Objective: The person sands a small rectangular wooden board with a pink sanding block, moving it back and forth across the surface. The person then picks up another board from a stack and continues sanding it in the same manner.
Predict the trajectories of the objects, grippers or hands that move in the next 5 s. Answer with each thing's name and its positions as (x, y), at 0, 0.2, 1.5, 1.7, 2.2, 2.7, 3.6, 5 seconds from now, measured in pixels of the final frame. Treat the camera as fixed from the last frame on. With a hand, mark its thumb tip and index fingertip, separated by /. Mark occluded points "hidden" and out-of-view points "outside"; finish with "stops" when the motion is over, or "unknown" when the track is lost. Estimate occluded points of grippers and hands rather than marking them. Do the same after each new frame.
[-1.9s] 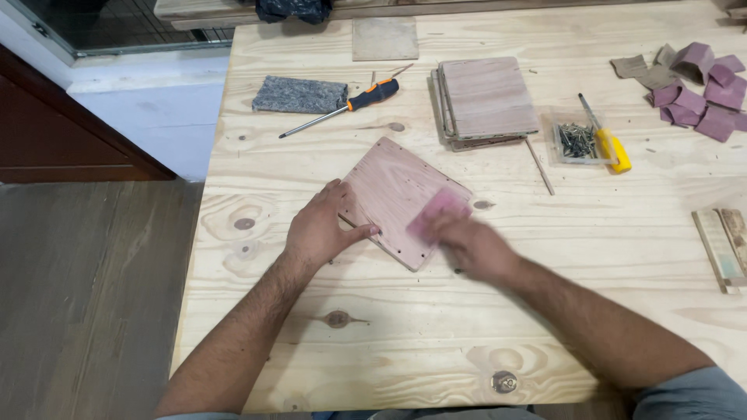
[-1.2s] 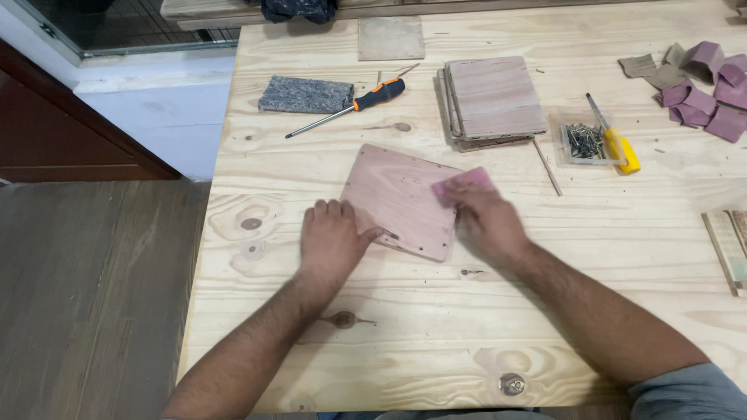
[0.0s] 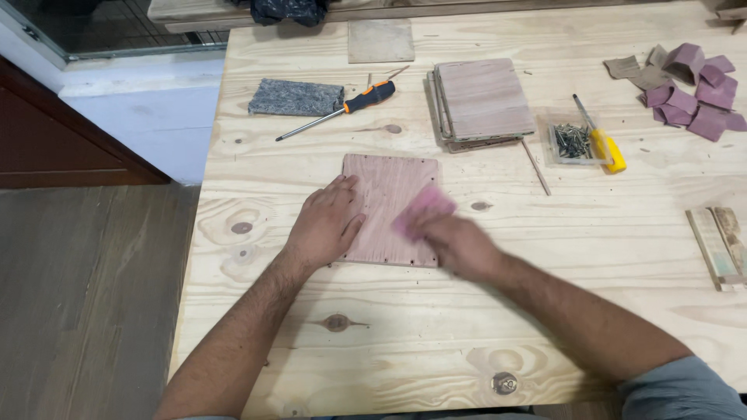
pink sandpaper block: (423, 215) (438, 201) (419, 264) (462, 207) (386, 257) (400, 192) (421, 202) (458, 219)
left hand: (365, 216)/(355, 199) (366, 218)/(354, 202) (368, 227)/(363, 197) (367, 226)/(363, 196) (353, 212)/(362, 195) (337, 205)/(348, 186) (333, 207)/(349, 196) (370, 226)/(350, 192)
right hand: (423, 248)/(410, 242) (437, 224)/(421, 219) (417, 295)/(409, 296) (457, 231)/(443, 216) (385, 284)/(375, 285) (394, 220)/(379, 216) (422, 228)/(402, 220) (464, 248)/(450, 238)

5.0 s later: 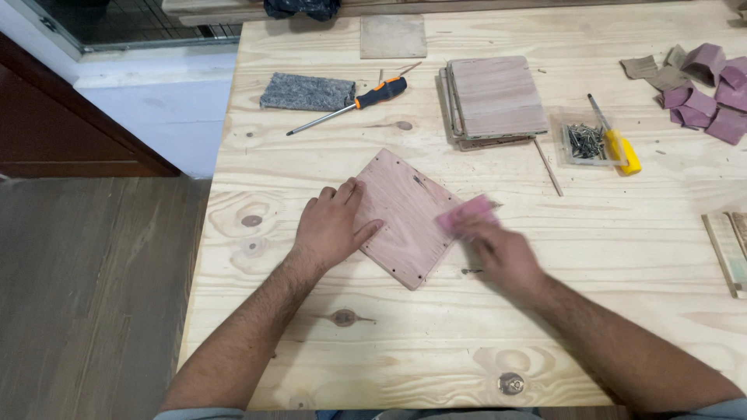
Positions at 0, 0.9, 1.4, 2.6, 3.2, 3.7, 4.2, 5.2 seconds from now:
pink sandpaper block: (467, 217) (428, 224) (417, 210) (396, 159) (453, 194) (440, 255) (450, 234) (394, 263)
left hand: (379, 222)/(359, 187) (376, 223)/(361, 189) (391, 257)/(354, 186) (392, 260)/(339, 176) (391, 258)/(355, 181) (392, 255)/(355, 186) (391, 256)/(355, 187) (350, 214)/(352, 189)
right hand: (472, 246)/(458, 235) (428, 259)/(408, 250) (419, 240)/(405, 231) (389, 174)/(375, 170) (451, 216)/(435, 204) (448, 285)/(428, 281) (455, 255)/(439, 247) (400, 289)/(385, 289)

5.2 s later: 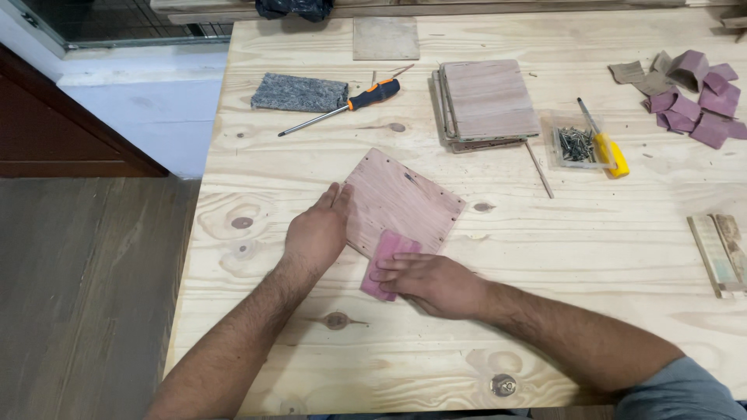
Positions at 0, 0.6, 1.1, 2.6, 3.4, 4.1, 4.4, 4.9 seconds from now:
pink sandpaper block: (389, 265) (354, 228) (380, 173) (420, 234) (457, 204) (421, 252) (430, 251) (442, 243)
left hand: (344, 216)/(346, 190) (329, 202)/(335, 192) (329, 200)/(330, 193) (366, 265)/(360, 260) (372, 251)/(363, 228) (358, 251)/(359, 237) (360, 257)/(360, 214) (389, 274)/(378, 221)
right hand: (395, 292)/(379, 292) (359, 252)/(347, 251) (375, 197)/(364, 193) (419, 264)/(405, 259) (451, 227)/(439, 217) (419, 282)/(407, 279) (428, 283)/(413, 277) (442, 273)/(425, 263)

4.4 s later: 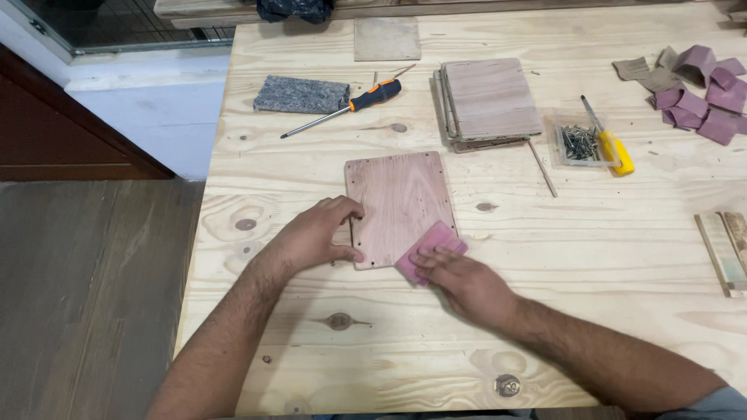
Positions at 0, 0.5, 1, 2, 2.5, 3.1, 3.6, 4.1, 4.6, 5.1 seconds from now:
pink sandpaper block: (431, 252) (443, 244) (428, 248) (399, 176) (357, 180) (434, 186) (429, 252) (438, 234) (450, 209) (415, 268)
left hand: (361, 259)/(361, 216) (390, 276)/(379, 222) (389, 262)/(379, 230) (367, 234)/(332, 183) (369, 235)/(319, 163) (369, 234)/(335, 179) (366, 234)/(343, 188) (366, 234)/(346, 192) (366, 234)/(348, 193) (358, 231)/(346, 192)
right hand: (429, 284)/(414, 278) (444, 273)/(427, 264) (425, 278)/(419, 279) (401, 199)/(384, 196) (358, 199)/(344, 198) (421, 237)/(406, 231) (435, 282)/(416, 280) (444, 270)/(433, 264) (452, 237)/(433, 226) (422, 295)/(404, 293)

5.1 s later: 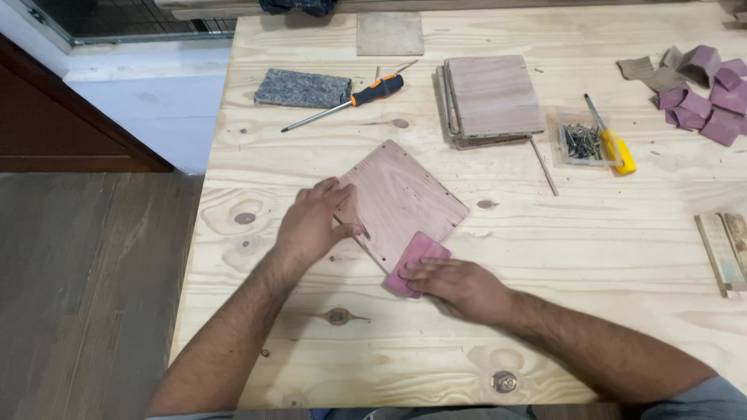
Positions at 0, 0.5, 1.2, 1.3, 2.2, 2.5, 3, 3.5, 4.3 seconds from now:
pink sandpaper block: (417, 264) (546, 182) (532, 177) (527, 199) (433, 263) (444, 254) (473, 213) (451, 207) (423, 207)
pinkish wooden board with edge holes: (398, 208) (316, 211) (260, 205) stops
smaller pale wooden board: (495, 93) (495, 93) (496, 111) (493, 128) (417, 228) stops
left hand: (360, 226)/(349, 187) (300, 183)/(299, 159) (318, 190)/(296, 162) (317, 184)/(296, 160) (411, 257)/(381, 200) (406, 267)/(384, 202) (407, 266)/(386, 203) (406, 268)/(383, 203) (405, 266)/(370, 203)
right hand: (423, 291)/(405, 288) (557, 156)/(548, 164) (533, 142)/(536, 139) (523, 167)/(520, 168) (443, 270)/(448, 263) (428, 290)/(421, 281) (459, 239)/(442, 229) (444, 236)/(425, 230) (406, 237)/(393, 234)

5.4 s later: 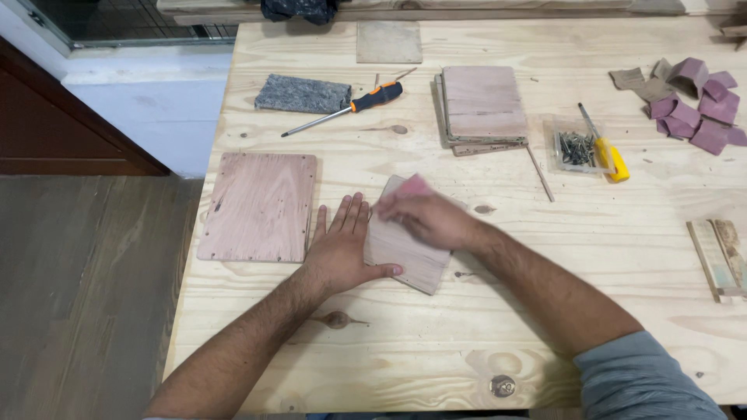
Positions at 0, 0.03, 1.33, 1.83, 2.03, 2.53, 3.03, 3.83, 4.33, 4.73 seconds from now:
pink sandpaper block: (406, 192) (417, 182) (441, 237) (473, 207) (452, 239) (453, 255) (474, 211) (433, 238) (441, 203) (420, 234)
left hand: (405, 268)/(366, 208) (405, 268)/(367, 207) (403, 267)/(381, 204) stops
right hand: (395, 211)/(380, 209) (398, 205)/(382, 202) (433, 270)/(413, 265) (460, 235)/(442, 227) (442, 269)/(425, 267) (471, 226)/(454, 216) (460, 235)/(442, 227) (428, 271)/(409, 269) (426, 233)/(412, 231) (411, 267)/(396, 266)

